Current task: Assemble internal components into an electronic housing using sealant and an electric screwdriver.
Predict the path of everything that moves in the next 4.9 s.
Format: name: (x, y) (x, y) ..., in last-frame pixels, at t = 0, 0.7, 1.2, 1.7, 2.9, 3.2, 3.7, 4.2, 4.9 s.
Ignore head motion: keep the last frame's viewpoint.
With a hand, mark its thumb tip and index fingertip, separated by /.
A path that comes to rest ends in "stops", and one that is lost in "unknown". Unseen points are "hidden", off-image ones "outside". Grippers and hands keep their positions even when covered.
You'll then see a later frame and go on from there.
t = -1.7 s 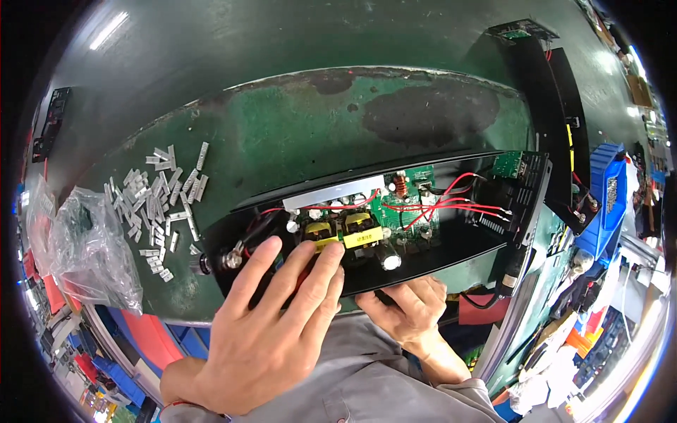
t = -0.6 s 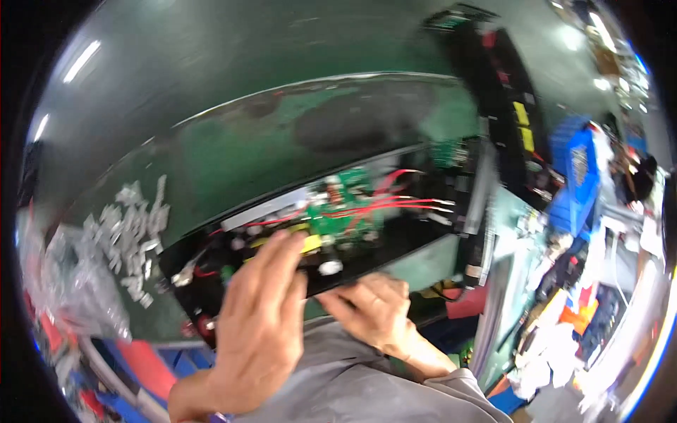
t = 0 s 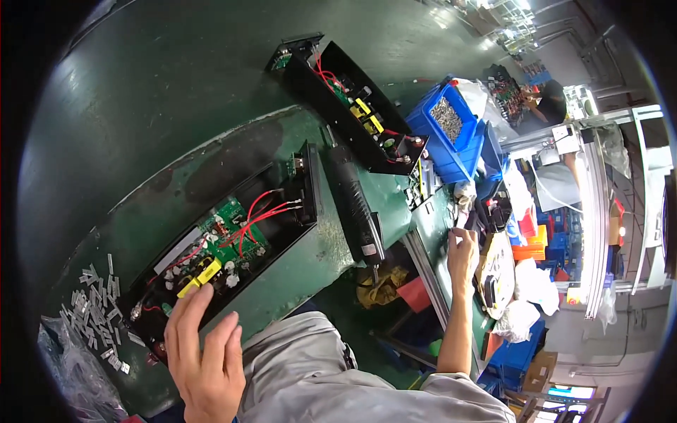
metal tweezers: hidden (238, 315) (113, 378) (124, 399) (95, 355) (175, 323) (177, 316) (176, 316) (193, 330)
small metal clamp bar: hidden hidden hidden hidden hidden (244, 308) (237, 308) (231, 299) hidden
left hand: (227, 334)/(225, 322) (252, 372)/(226, 333) (119, 397)/(112, 383) (119, 410)/(119, 393) (83, 378)/(72, 356) (185, 329)/(176, 312) (195, 325)/(183, 307) (196, 319)/(185, 306) (213, 318)/(207, 306)
right hand: (451, 236)/(454, 231) (241, 304)/(225, 292) (138, 360)/(120, 350) (117, 309)/(114, 308) (160, 349)/(154, 347) (257, 305)/(240, 301) (248, 301)/(237, 296) (244, 294)/(239, 292) (370, 231)/(389, 205)

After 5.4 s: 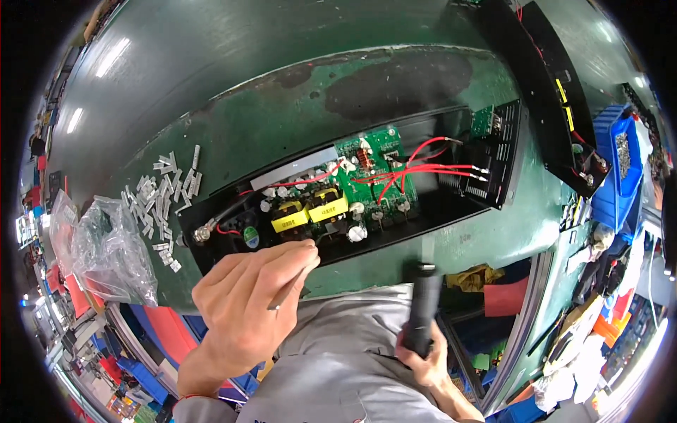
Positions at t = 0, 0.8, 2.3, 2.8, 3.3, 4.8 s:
metal tweezers: (288, 289) (279, 293) (344, 292) (344, 301) hidden hidden
black electric screwdriver: (422, 309) (373, 315) (370, 327) (369, 326) (426, 323) hidden
left hand: (303, 261)/(303, 254) (301, 262)/(298, 257) (309, 282)/(324, 245) (311, 287)/(322, 244) (253, 329)/(252, 291) (202, 270)/(199, 263)
right hand: (393, 350)/(405, 330) (402, 338)/(378, 328) (398, 342)/(361, 338) (392, 325)/(342, 346) (452, 338)/(412, 328) (514, 226)/(534, 216)

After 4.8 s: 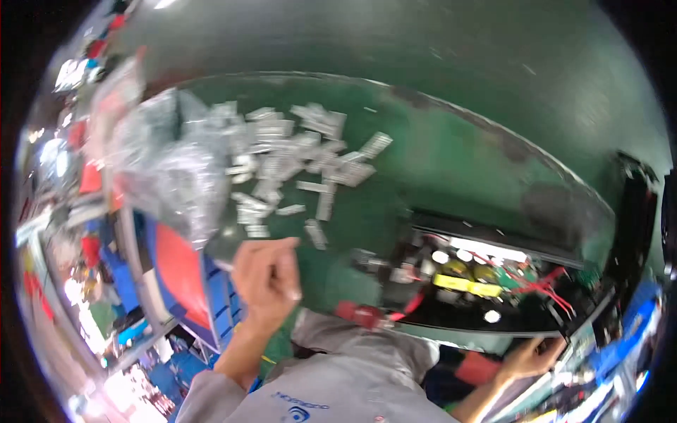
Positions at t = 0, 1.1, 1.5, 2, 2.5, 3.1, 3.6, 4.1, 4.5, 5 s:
metal tweezers: hidden hidden hidden (448, 333) (481, 325) (487, 330) (483, 333) (476, 328) (477, 325) (476, 335)
black electric screwdriver: hidden hidden hidden (584, 361) (584, 361) (581, 324) (518, 362) (463, 363) (468, 362) (461, 363)
small metal clamp bar: hidden hidden hidden (480, 320) (504, 345) (526, 318) (529, 311) (528, 312) (525, 312) (534, 316)
left hand: (281, 252)/(283, 245) (322, 303)/(328, 292) (493, 382)/(500, 364) (471, 342)/(480, 321) (483, 343)/(485, 321) (491, 319)/(507, 319) (491, 315)/(511, 316) (491, 310)/(510, 311) (489, 310)/(508, 310) (492, 343)/(516, 334)
right hand: (542, 332)/(557, 331) (511, 340)/(518, 328) (503, 371)/(503, 349) (482, 325)/(485, 315) (497, 336)/(500, 323) (556, 342)/(575, 339) (470, 378)/(484, 364) (450, 389)/(429, 360) (457, 385)/(431, 360) (427, 392)/(423, 367)

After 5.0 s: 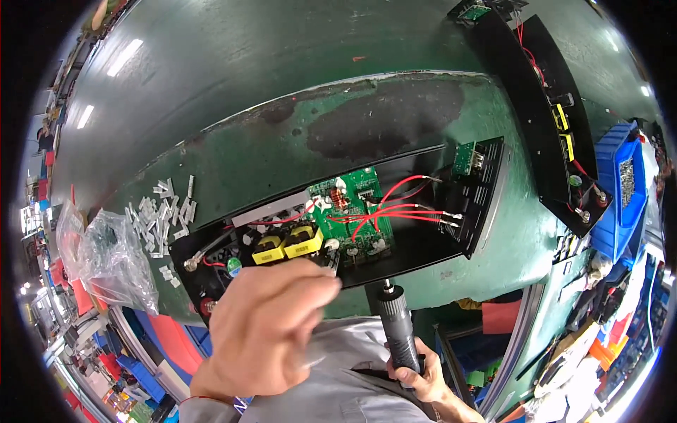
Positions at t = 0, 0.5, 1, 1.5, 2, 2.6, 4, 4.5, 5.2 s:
black electronic housing with circuit board: (336, 224) (343, 230) (346, 230) (310, 232) stops
metal tweezers: (345, 298) (365, 307) hidden hidden hidden (180, 287) (241, 287) (267, 271) (300, 298)
black electric screwdriver: (399, 333) (396, 333) (398, 338) (437, 337) (486, 250) (486, 250) (486, 250) (486, 250) (513, 201)
small metal clamp bar: hidden hidden hidden hidden hidden (182, 275) hidden (344, 293) (337, 272)
left hand: (330, 302)/(329, 282) (337, 291)/(356, 254) (341, 292)/(362, 258) (310, 302)/(318, 278) (160, 286)/(152, 283) (184, 282)/(174, 271) (259, 309)/(252, 273) (276, 295)/(275, 268) (318, 284)/(311, 277)
right hand: (390, 374)/(388, 349) (428, 358)/(388, 349) (422, 340)/(370, 343) (452, 351)/(424, 329) (519, 269)/(537, 248) (462, 287)/(479, 266) (369, 284)/(365, 277) (362, 287)/(362, 267) (507, 240)/(540, 220)

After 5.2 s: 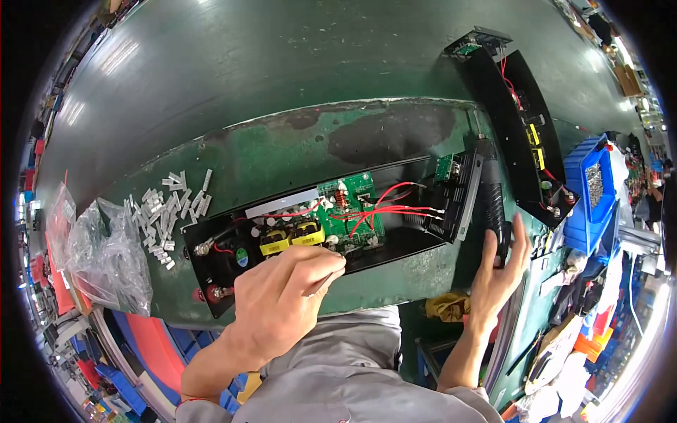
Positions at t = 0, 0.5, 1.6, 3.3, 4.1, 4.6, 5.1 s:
black electronic housing with circuit board: (330, 225) (330, 225) (330, 225) (337, 228) (334, 215) (371, 224) (375, 232)
metal tweezers: (319, 283) (313, 284) (325, 280) (355, 309) hidden hidden hidden
black electric screwdriver: (493, 203) (443, 306) (374, 328) (363, 337) (461, 294) (498, 232) (500, 197)
left hand: (333, 272)/(334, 261) (329, 271)/(332, 259) (328, 265)/(337, 253) (325, 295)/(342, 261) (302, 190)/(262, 197) (329, 242)/(311, 265) (298, 235)/(294, 216)
right hand: (490, 237)/(517, 218) (410, 349)/(424, 324) (398, 355)/(374, 339) (388, 341)/(337, 361) (442, 326)/(445, 296) (486, 296)/(507, 279) (419, 306)/(452, 269)

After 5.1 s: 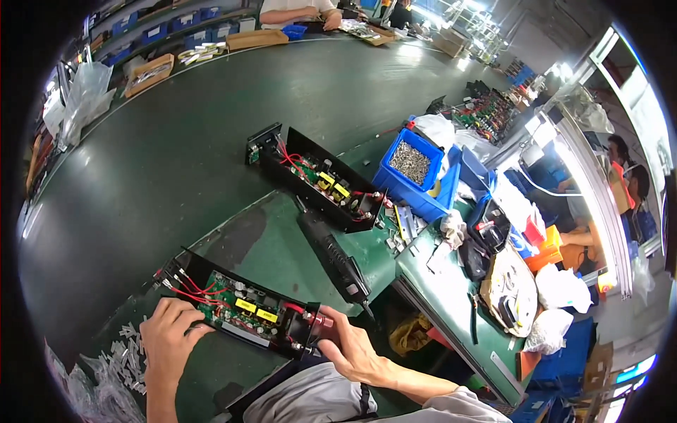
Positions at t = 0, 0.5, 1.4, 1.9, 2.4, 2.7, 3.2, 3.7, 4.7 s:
black electronic housing with circuit board: (245, 309) (266, 305) (237, 313) (237, 313) (236, 314) (231, 314) (222, 318) (179, 334) (179, 334)
metal tweezers: hidden hidden hidden hidden (282, 315) (283, 312) (275, 312) (249, 354) outside
left hand: (206, 333)/(194, 319) (247, 351)/(233, 349) (238, 386)/(234, 365) (277, 369)/(248, 338) (261, 363)/(245, 342) (254, 362)/(249, 343) (252, 362)/(249, 344) (251, 384)/(222, 351) outside/(208, 422)
right hand: (317, 343)/(320, 305) (324, 291)/(328, 261) (325, 286)/(313, 270) (302, 351)/(291, 340) (286, 322)/(275, 315) (297, 321)/(277, 313) (285, 319)/(280, 309) (243, 367)/(244, 358) (162, 394)/(158, 391)

